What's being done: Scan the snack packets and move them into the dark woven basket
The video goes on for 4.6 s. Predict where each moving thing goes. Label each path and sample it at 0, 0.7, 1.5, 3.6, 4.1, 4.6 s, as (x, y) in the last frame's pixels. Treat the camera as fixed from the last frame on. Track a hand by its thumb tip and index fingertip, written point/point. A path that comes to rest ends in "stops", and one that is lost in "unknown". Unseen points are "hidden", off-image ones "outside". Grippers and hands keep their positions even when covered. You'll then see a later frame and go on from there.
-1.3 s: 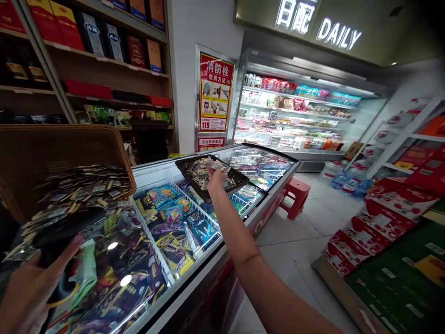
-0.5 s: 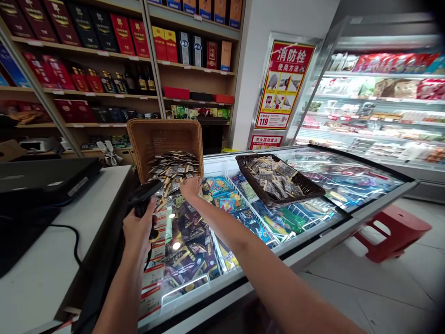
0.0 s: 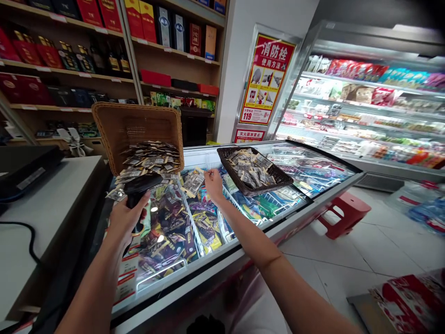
black barcode scanner: (134, 191) (161, 194) (166, 195) hidden hidden hidden
small snack packet: (194, 181) (204, 180) (205, 179) hidden hidden hidden
right hand: (204, 172)/(207, 175) (214, 174)/(215, 176) (215, 172)/(217, 175) (138, 174)/(140, 179) unknown

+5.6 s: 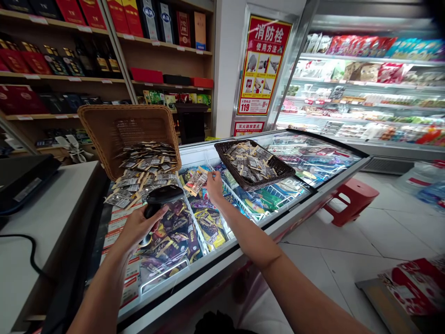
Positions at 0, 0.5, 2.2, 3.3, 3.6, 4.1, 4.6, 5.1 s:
black barcode scanner: (161, 198) (165, 198) hidden hidden (151, 194) (152, 194) (154, 194) (156, 195)
right hand: (209, 173)/(209, 175) (210, 172)/(210, 175) (212, 166)/(214, 159) (208, 171)/(208, 172) (207, 169)/(207, 171) (209, 169)/(208, 172) stops

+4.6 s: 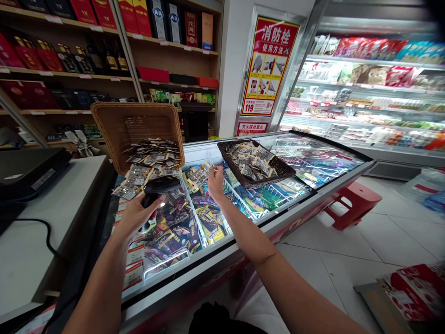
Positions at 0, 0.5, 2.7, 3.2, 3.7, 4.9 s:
small snack packet: hidden hidden hidden (157, 174) (199, 173) (200, 176)
right hand: (211, 166)/(210, 169) (211, 168)/(212, 171) (141, 178)/(149, 176) (162, 167)/(165, 168) (207, 161)/(206, 164) (209, 164)/(208, 168)

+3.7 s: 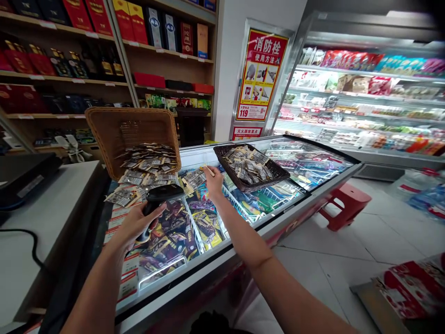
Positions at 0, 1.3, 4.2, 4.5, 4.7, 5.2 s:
right hand: (203, 166)/(203, 169) (206, 169)/(205, 173) (198, 176)/(198, 169) (199, 176)/(201, 168) stops

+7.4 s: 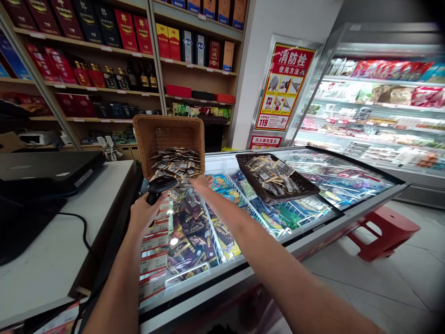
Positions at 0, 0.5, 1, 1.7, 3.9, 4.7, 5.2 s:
black barcode scanner: (160, 187) (163, 187) (165, 187) (187, 196) (161, 186) (184, 193) (186, 193)
small snack packet: hidden hidden hidden hidden (185, 183) (216, 182) (216, 182)
left hand: (165, 196)/(157, 206) (171, 196)/(161, 205) (171, 196)/(162, 206) (193, 209)/(180, 215) (171, 192)/(162, 201) (189, 208)/(178, 212) (189, 208)/(177, 214)

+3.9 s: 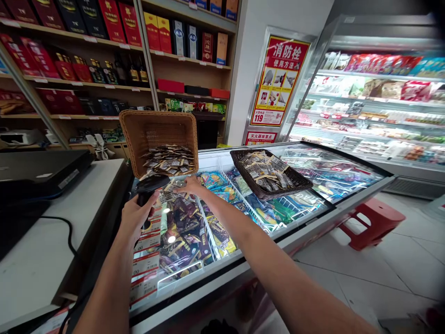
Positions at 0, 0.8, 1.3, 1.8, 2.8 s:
black barcode scanner: (151, 186) (176, 193) (178, 193) (173, 191) (161, 187)
small snack packet: (178, 183) (210, 181) (210, 180) (251, 156) hidden
left hand: (161, 192)/(153, 202) (181, 208)/(170, 213) (181, 208)/(169, 215) unknown
right hand: (174, 191)/(185, 185) (213, 171)/(216, 173) (212, 170)/(216, 175) (240, 150)/(243, 152) (206, 171)/(210, 173)

